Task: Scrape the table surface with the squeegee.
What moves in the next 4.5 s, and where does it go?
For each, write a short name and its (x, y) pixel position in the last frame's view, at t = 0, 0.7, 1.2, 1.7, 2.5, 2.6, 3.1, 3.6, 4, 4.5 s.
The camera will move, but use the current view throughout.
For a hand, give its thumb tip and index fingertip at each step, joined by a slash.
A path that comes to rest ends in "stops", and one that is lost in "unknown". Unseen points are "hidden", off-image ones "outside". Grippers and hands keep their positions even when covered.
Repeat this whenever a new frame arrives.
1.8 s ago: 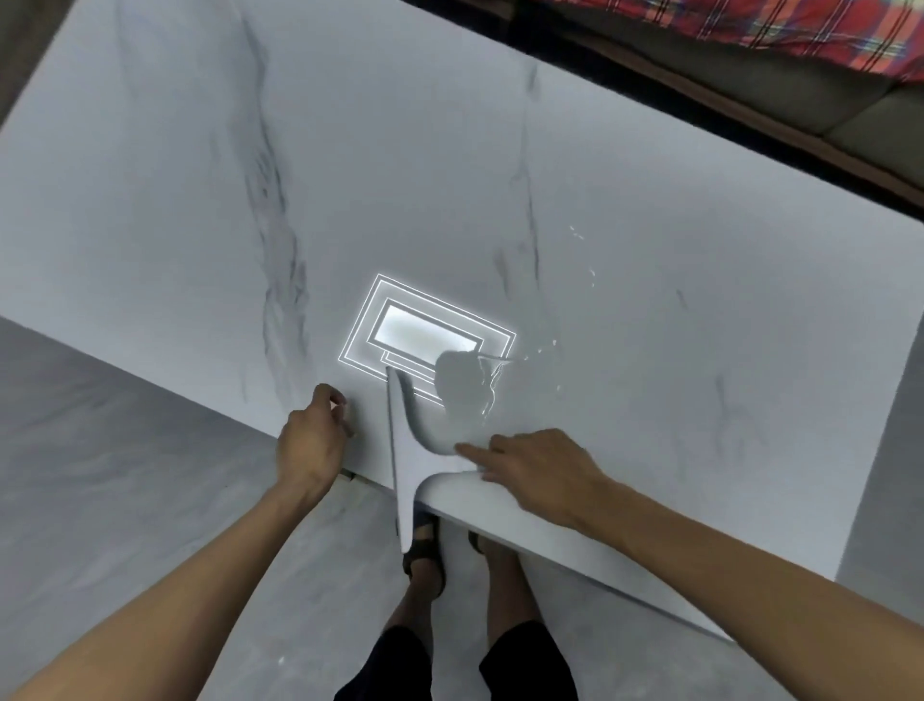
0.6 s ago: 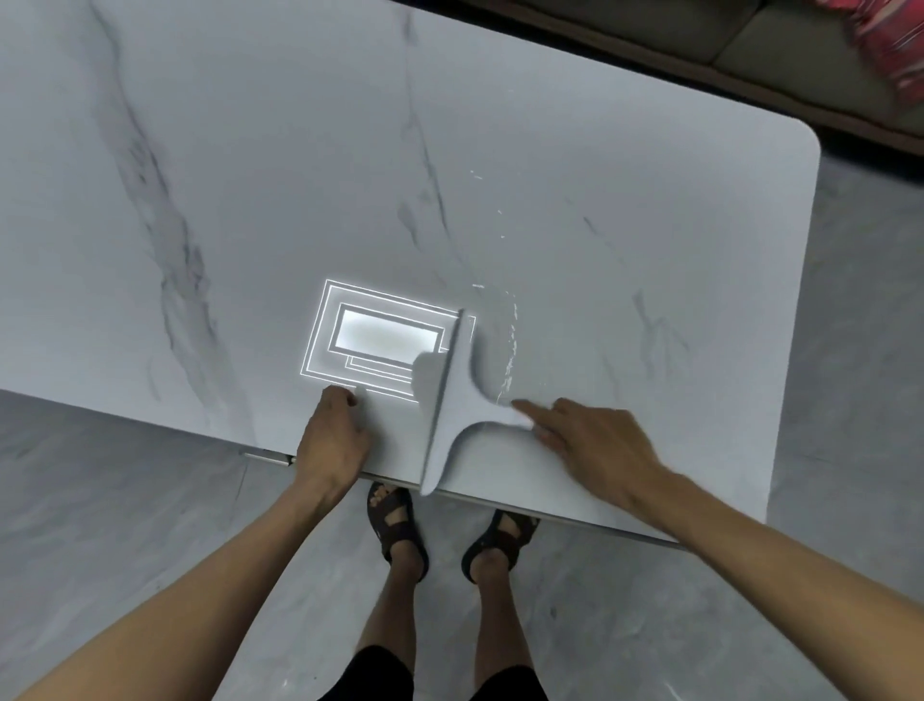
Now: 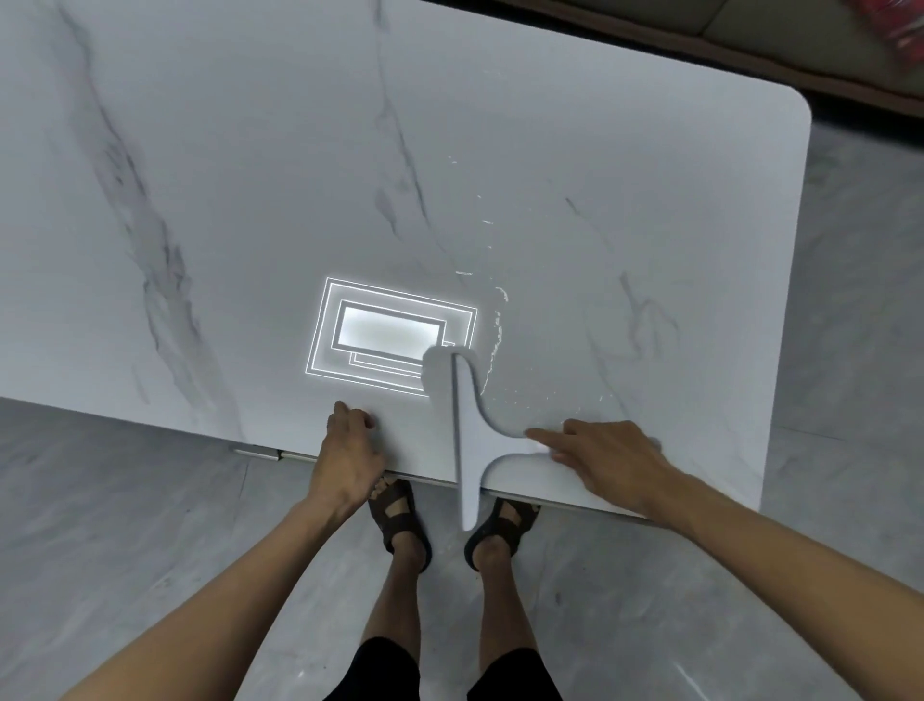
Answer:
white squeegee: (484, 442) (563, 260) outside (490, 86) (572, 13) (566, 38) (564, 133) (476, 93) (524, 254) (456, 274)
left hand: (368, 454)/(368, 426) (392, 331)/(385, 322) (369, 234)/(366, 212) (381, 223)/(373, 210) (381, 256)/(389, 240) (384, 260)/(392, 242) (386, 253)/(391, 241) (362, 265)/(372, 253) (407, 335)/(407, 318) (357, 371)/(355, 346)
right hand: (554, 448)/(526, 425) (627, 280)/(611, 256) outside (535, 139)/(529, 108) (587, 51)/(586, 36) (578, 83)/(581, 63) (587, 156)/(590, 130) (499, 142)/(498, 111) (590, 292)/(566, 259) (514, 284)/(484, 269)

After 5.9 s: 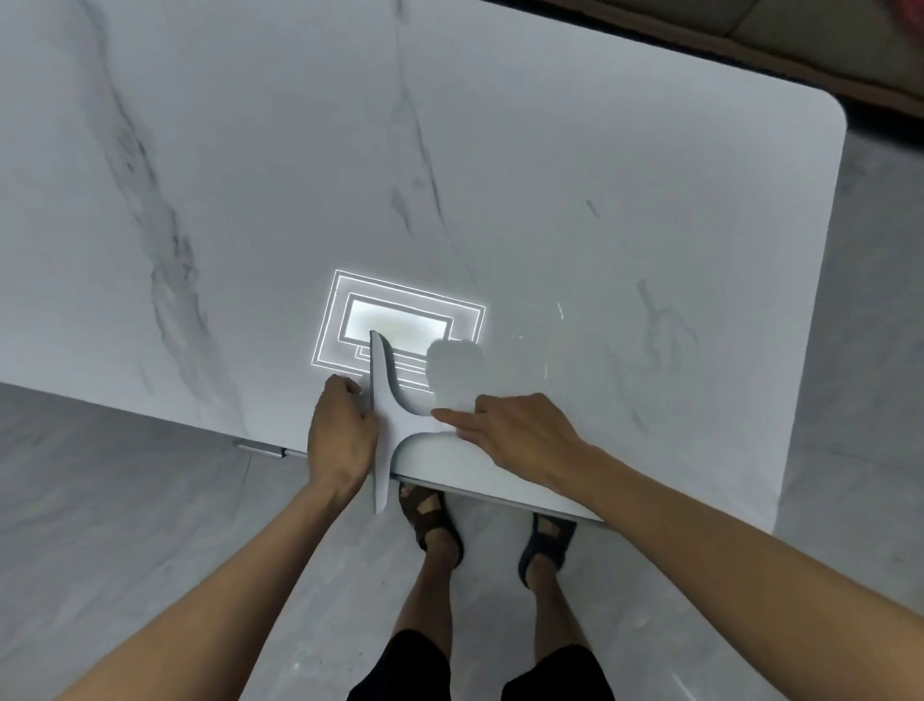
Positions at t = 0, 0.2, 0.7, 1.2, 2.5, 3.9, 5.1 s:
white squeegee: (397, 422) (458, 413) (655, 431) (543, 494) (673, 54) (641, 269) (526, 325)
left hand: (366, 412)/(362, 397) (400, 444)/(401, 423) (485, 483)/(481, 454) (479, 503)/(474, 480) (487, 318)/(487, 304) (501, 379)/(501, 353) (469, 451)/(467, 425)
right hand: (469, 426)/(443, 406) (539, 427)/(515, 404) (745, 448)/(707, 418) (620, 485)/(585, 470) (695, 95)/(677, 82) (704, 327)/(680, 284) (608, 359)/(567, 326)

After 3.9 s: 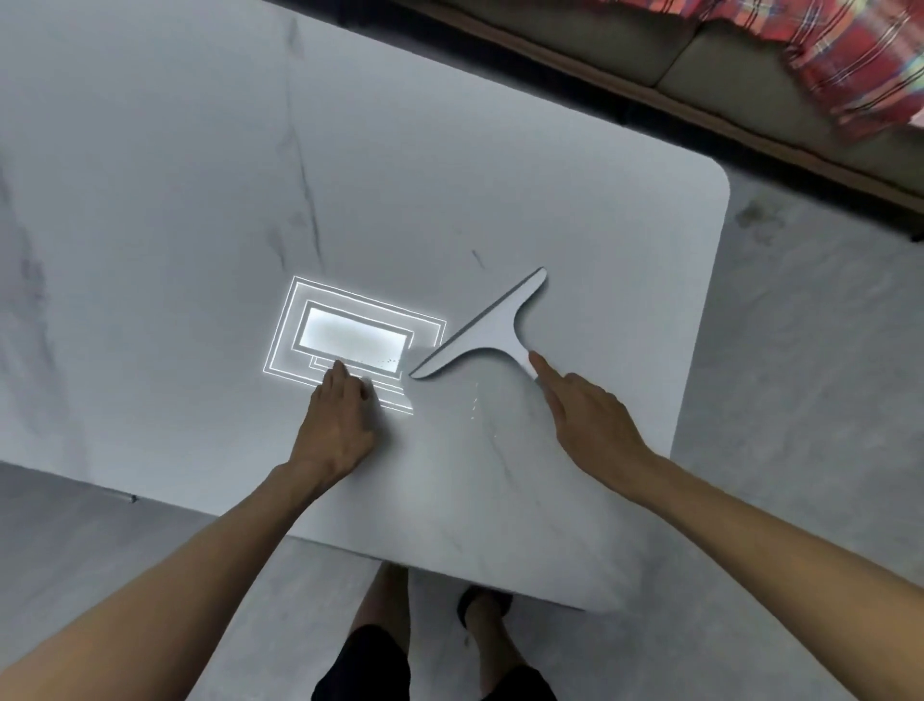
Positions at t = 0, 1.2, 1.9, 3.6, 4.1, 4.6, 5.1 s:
white squeegee: (498, 330) (375, 381) (482, 463) (655, 293) (533, 173) (707, 197) (697, 297)
left hand: (356, 432)/(362, 404) (319, 506)/(321, 478) (372, 516)/(376, 486) (514, 379)/(492, 350) (508, 384)/(488, 352) (508, 380)/(489, 365) (504, 383)/(487, 377)
right hand: (554, 392)/(534, 347) (457, 420)/(416, 385) (554, 498)/(523, 467) (682, 353)/(671, 296) (581, 224)/(558, 187) (731, 234)/(719, 213) (719, 346)/(709, 320)

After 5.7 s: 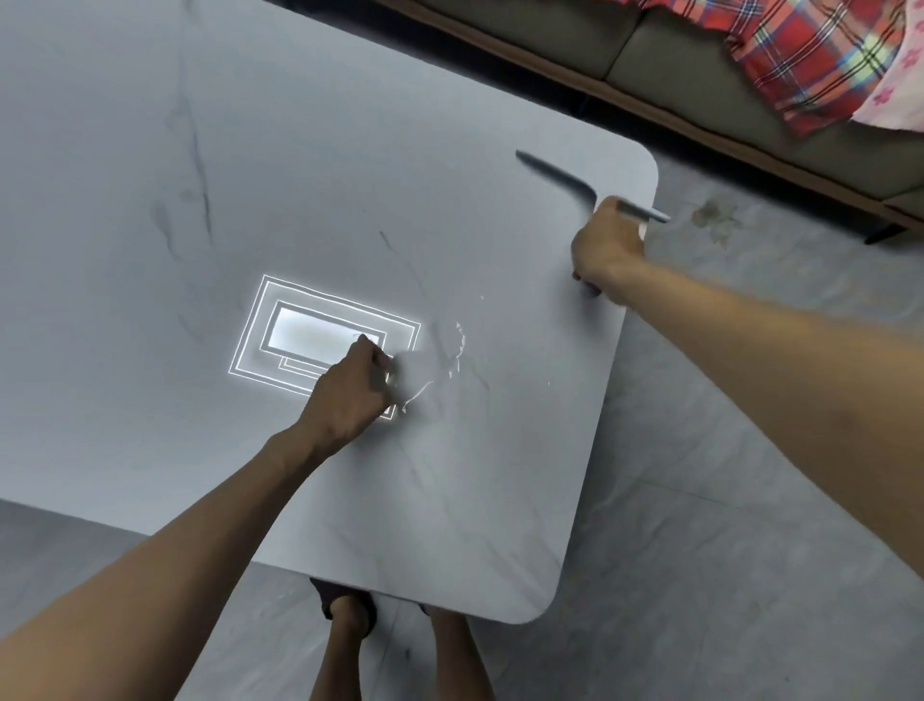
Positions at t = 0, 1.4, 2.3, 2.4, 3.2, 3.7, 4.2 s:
white squeegee: (603, 194) (418, 302) (291, 533) (294, 535) (576, 487) (370, 566) (521, 568)
left hand: (385, 396)/(377, 375) (246, 523)/(256, 493) (222, 541)/(230, 514) (242, 548)/(252, 519) (397, 557)/(404, 529) (325, 538)/(322, 531) (378, 574)/(387, 538)
right hand: (599, 249)/(608, 213) (430, 370)/(434, 314) (378, 544)/(343, 505) (388, 535)/(352, 502) (653, 527)/(632, 488) (455, 563)/(416, 538) (620, 590)/(588, 560)

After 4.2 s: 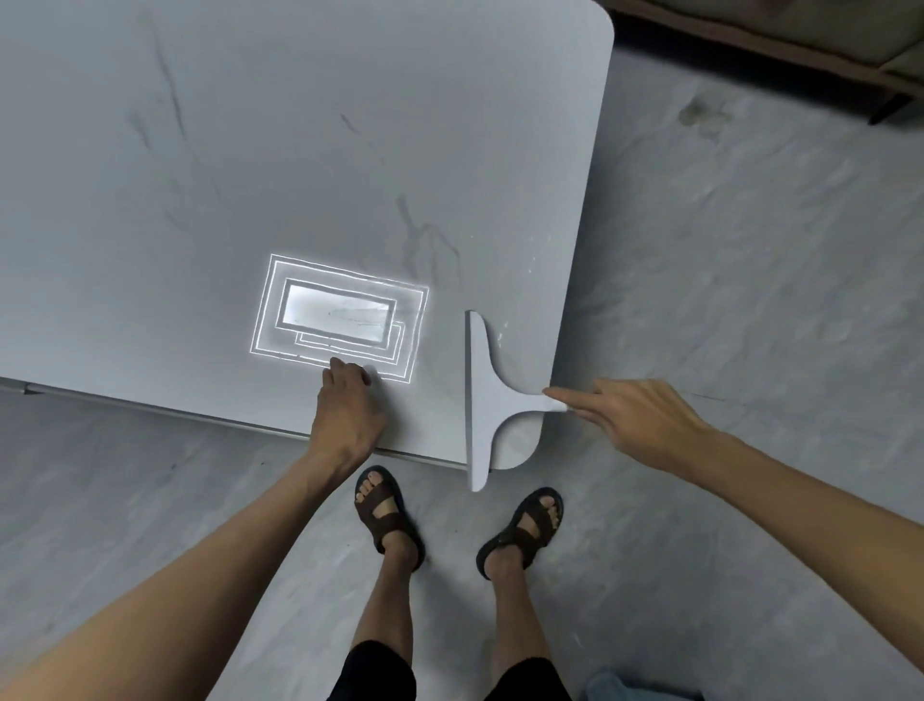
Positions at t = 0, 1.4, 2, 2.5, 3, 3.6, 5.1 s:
white squeegee: (497, 402) (546, 298) (573, 120) (561, 332) (583, 249) (367, 383) (507, 361)
left hand: (363, 413)/(369, 383) (378, 377)/(377, 359) (405, 379)/(392, 353) (401, 386)/(390, 359) (346, 391)/(344, 380) (287, 418)/(287, 393) (323, 398)/(320, 378)
right hand: (590, 409)/(558, 386) (631, 321)/(610, 295) (590, 164)/(582, 135) (607, 393)/(593, 346) (595, 277)/(583, 266) (450, 418)/(415, 382) (581, 374)/(556, 352)

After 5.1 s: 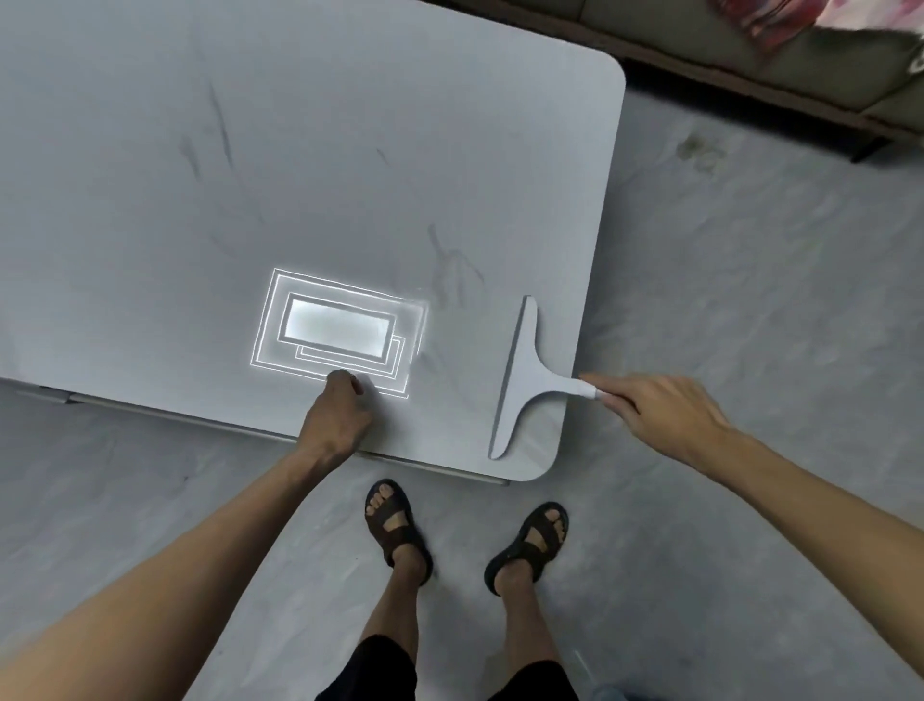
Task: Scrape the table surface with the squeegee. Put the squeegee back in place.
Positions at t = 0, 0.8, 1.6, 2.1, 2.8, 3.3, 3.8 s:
white squeegee: (533, 379) (396, 375) (655, 331) outside hidden outside outside
left hand: (359, 411)/(355, 392) (364, 427)/(358, 407) (539, 496)/(537, 476) outside unknown
right hand: (602, 391)/(578, 371) (437, 349)/(419, 346) (722, 340)/(709, 341) outside unknown

